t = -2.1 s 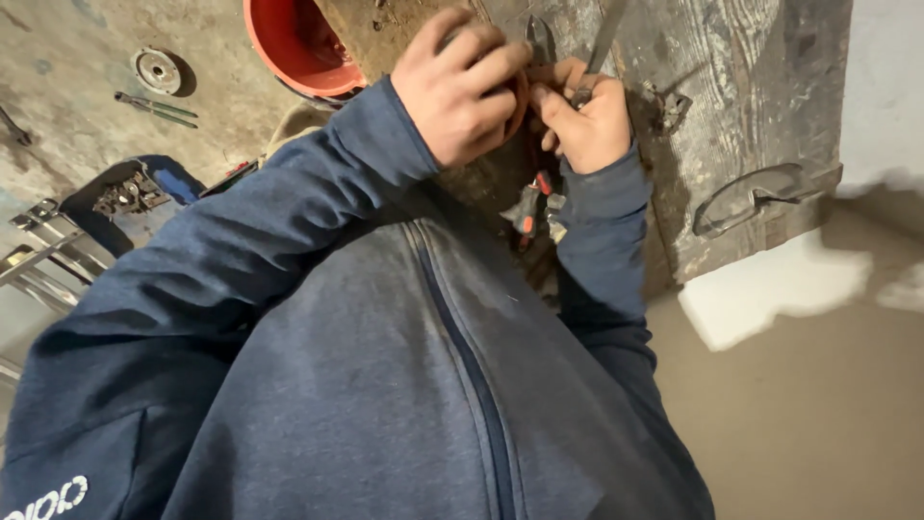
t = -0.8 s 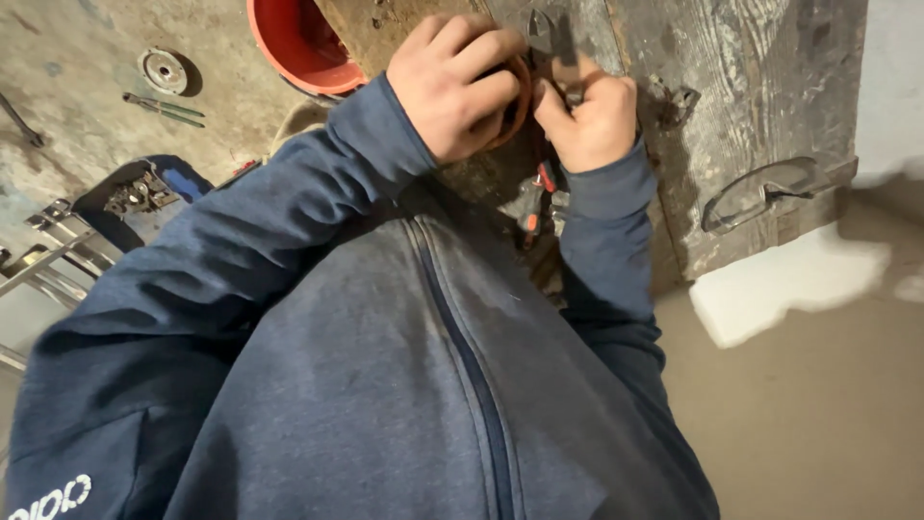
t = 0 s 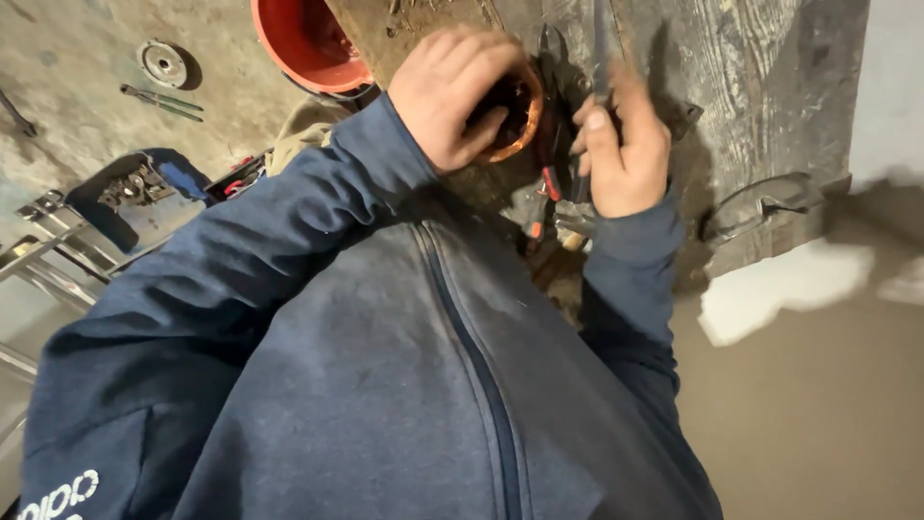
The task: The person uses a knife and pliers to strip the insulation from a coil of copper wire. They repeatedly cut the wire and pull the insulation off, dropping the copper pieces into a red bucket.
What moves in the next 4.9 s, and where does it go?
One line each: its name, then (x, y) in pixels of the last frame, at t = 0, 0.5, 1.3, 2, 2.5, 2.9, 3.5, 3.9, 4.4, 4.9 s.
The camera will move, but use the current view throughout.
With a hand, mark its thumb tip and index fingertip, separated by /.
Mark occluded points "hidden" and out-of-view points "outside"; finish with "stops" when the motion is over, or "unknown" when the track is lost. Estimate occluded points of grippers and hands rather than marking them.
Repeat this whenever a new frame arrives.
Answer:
copper wire coil (motor stator): (498, 113) (497, 114) (466, 122) (484, 123) (486, 103) (487, 106) (479, 114) (480, 114) (484, 111) (484, 103)
knife: (599, 84) (551, 98) (523, 139) (568, 116) (544, 114) (547, 107) (536, 99) (536, 89) (523, 87) (527, 80)
left hand: (492, 114)/(512, 52) (497, 113)/(492, 18) (477, 84)/outside (489, 134)/(506, 118) (490, 120)/(478, 26) (474, 120)/(476, 26) (465, 123)/(451, 0) (466, 123)/outside (461, 118)/outside (468, 108)/outside
right hand: (588, 113)/(604, 65) (563, 125)/(559, 74) (528, 180)/(528, 134) (564, 150)/(581, 101) (548, 150)/(558, 98) (554, 149)/(560, 94) (546, 143)/(549, 87) (552, 135)/(553, 78) (544, 148)/(539, 92) (534, 159)/(533, 99)

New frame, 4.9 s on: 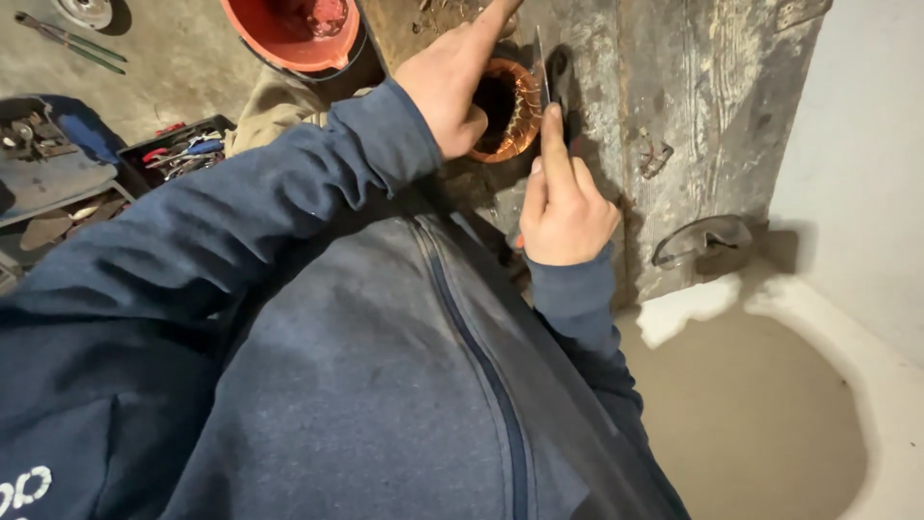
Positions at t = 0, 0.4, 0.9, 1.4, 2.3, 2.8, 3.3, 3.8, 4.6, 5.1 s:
copper wire coil (motor stator): (495, 107) (489, 116) (475, 114) (486, 109) (486, 109) (498, 101) (508, 84) stops
knife: (546, 90) (519, 122) (543, 141) (541, 128) (536, 136) (597, 113) (595, 86) (568, 96) (597, 71) (581, 67)
left hand: (475, 111)/outside (470, 113)/outside (459, 100)/(521, 10) (465, 94)/(502, 35) (472, 96)/(503, 4) (504, 104)/(528, 83) (506, 93)/(526, 61) (507, 93)/(525, 63) (510, 98)/(537, 69) (514, 102)/(539, 75)
right hand: (541, 165)/(552, 108) (516, 166)/(534, 117) (546, 181)/(560, 134) (541, 172)/(556, 121) (541, 182)/(549, 136) (595, 146)/(608, 101) (559, 88)/(569, 66) (528, 84)/(549, 91) (557, 64)/(556, 75) (554, 67)/(559, 68)

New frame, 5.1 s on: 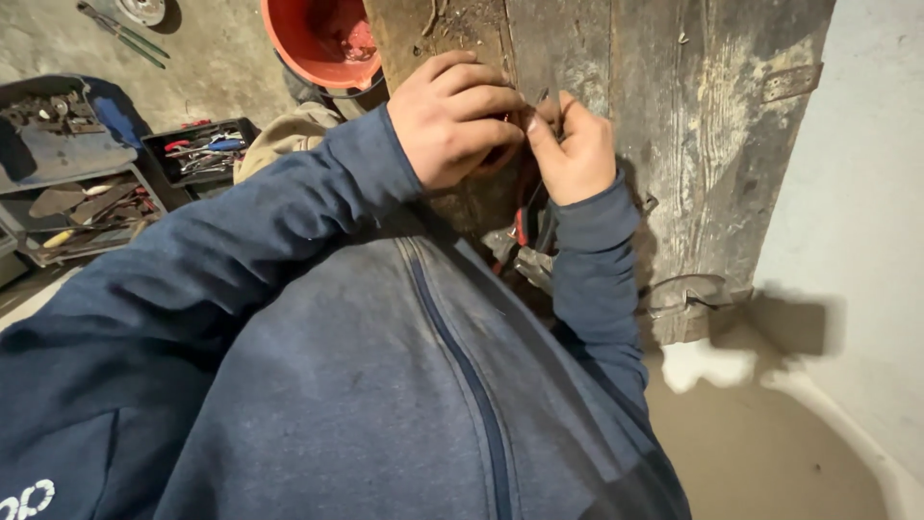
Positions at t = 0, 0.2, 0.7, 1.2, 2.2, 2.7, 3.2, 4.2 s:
knife: (559, 121) (585, 148) (556, 154) (557, 148) (564, 143) (570, 141) (543, 161) (531, 164)
left hand: (494, 151)/(517, 131) (493, 151)/(507, 132) (505, 146)/(497, 120) (504, 141)/(495, 115) (493, 153)/(502, 128) (476, 151)/(489, 128) (488, 144)/(493, 119) (489, 147)/(486, 122)
right hand: (534, 119)/(539, 120) (542, 144)/(546, 126) (518, 147)/(527, 140) (524, 141)/(524, 137) (531, 139)/(534, 141) (520, 147)/(525, 141) (513, 151)/(523, 142) (501, 158)/(514, 150)

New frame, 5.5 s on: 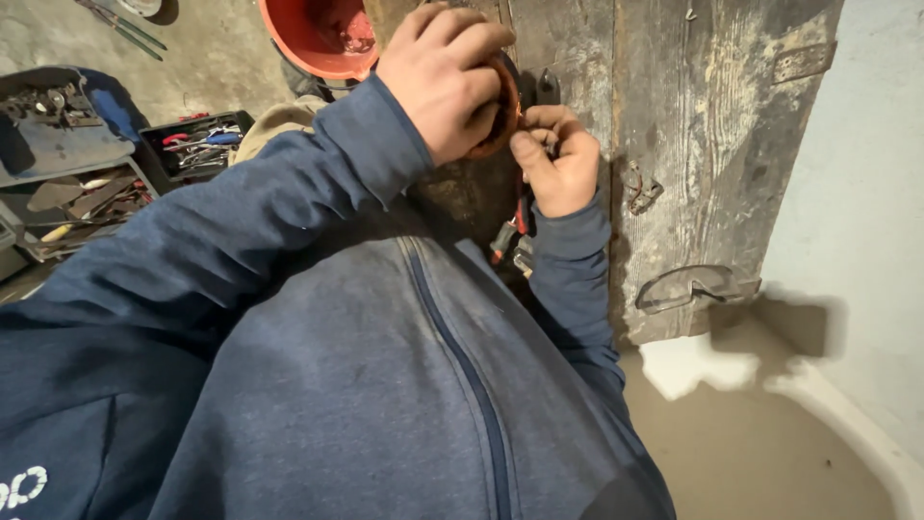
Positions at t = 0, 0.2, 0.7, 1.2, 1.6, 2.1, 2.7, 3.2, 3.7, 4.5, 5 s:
copper wire coil (motor stator): (484, 107) (484, 109) (486, 112) (496, 118) (487, 124) (462, 107) (453, 84) (455, 79) (447, 72) (447, 85) (423, 80)
knife: (554, 144) (563, 118) (552, 146) (544, 158) (540, 172) (522, 133) (492, 115) (496, 110) (496, 103) (487, 126) (477, 119)
left hand: (481, 110)/(482, 85) (478, 110)/(479, 89) (492, 170)/(517, 42) (490, 154)/(535, 58) (475, 155)/(552, 69) (437, 135)/(530, 56) (433, 152)/(493, 4) (436, 142)/outside (426, 133)/outside (423, 156)/(487, 5) (427, 54)/(504, 34)
right hand: (520, 134)/(525, 122) (524, 128)/(526, 125) (519, 138)/(530, 130) (510, 146)/(532, 141) (518, 153)/(516, 159) (491, 133)/(488, 141) (483, 153)/(508, 103) (486, 148)/(509, 102) (479, 142)/(512, 98) (491, 157)/(499, 117) (481, 150)/(478, 111)

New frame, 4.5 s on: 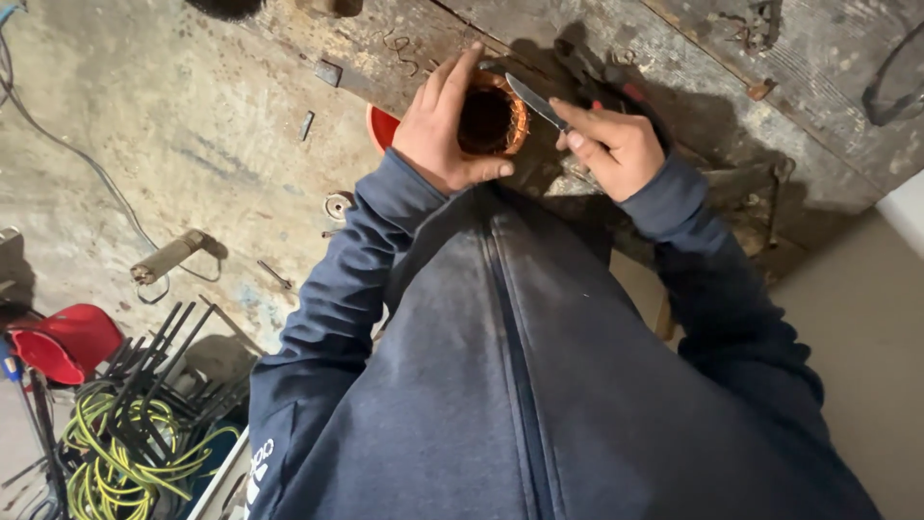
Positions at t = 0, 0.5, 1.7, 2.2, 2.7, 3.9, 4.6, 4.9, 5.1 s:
copper wire coil (motor stator): (488, 117) (470, 127) (468, 116) (461, 118) (461, 115) (458, 109) (466, 107) stops
knife: (552, 116) (540, 117) (511, 55) (517, 63) (520, 66) (512, 51) (550, 57) (535, 64) (532, 64)
left hand: (511, 176)/(471, 46) (466, 109)/(495, 51) (467, 107)/(475, 92) (469, 104)/(469, 95) (469, 112)/(475, 96) (467, 132)/(475, 90) (467, 107)/(465, 89) (470, 110)/(464, 80) (474, 112)/(479, 81)
right hand: (573, 135)/(557, 101) (558, 137)/(540, 111) (496, 104)/(501, 85) (489, 102)/(496, 81) (493, 107)/(500, 88) (498, 72)/(499, 65) (512, 78)/(507, 77) (506, 83)/(490, 67) (508, 79)/(493, 72)

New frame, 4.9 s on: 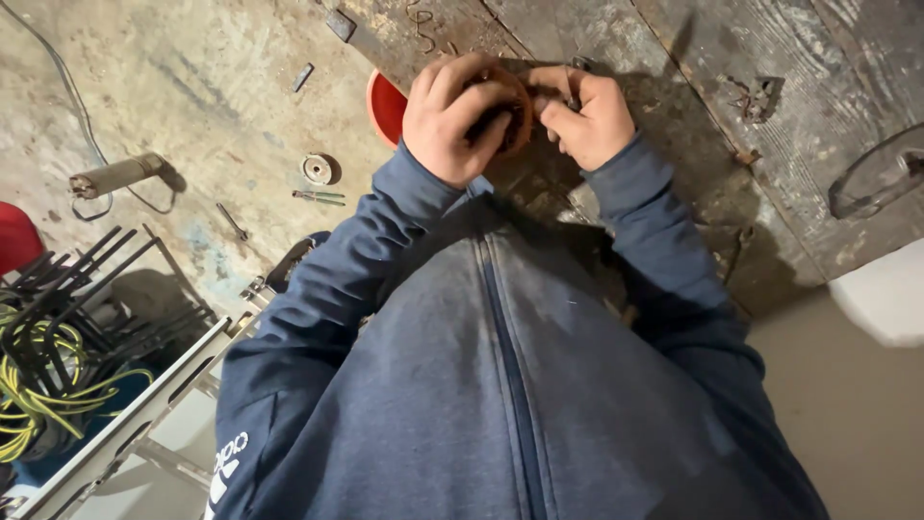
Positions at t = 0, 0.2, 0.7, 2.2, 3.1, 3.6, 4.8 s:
copper wire coil (motor stator): (494, 113) (494, 114) (497, 105) (494, 117) (508, 125) (517, 122) (532, 105)
knife: (572, 90) (568, 88) (571, 72) (572, 70) (593, 83) stops
left hand: (500, 116)/(504, 86) (503, 119)/(519, 92) (497, 121)/(512, 89) (492, 117)/(497, 73) (504, 148)/(509, 134) (517, 144)/(523, 129) (519, 135)/(534, 122)
right hand: (540, 99)/(527, 78) (542, 95)/(528, 84) (540, 80)/(531, 78) (530, 89)/(544, 84) (572, 94)/(569, 84) (609, 96)/(601, 62) (627, 99)/(603, 64)

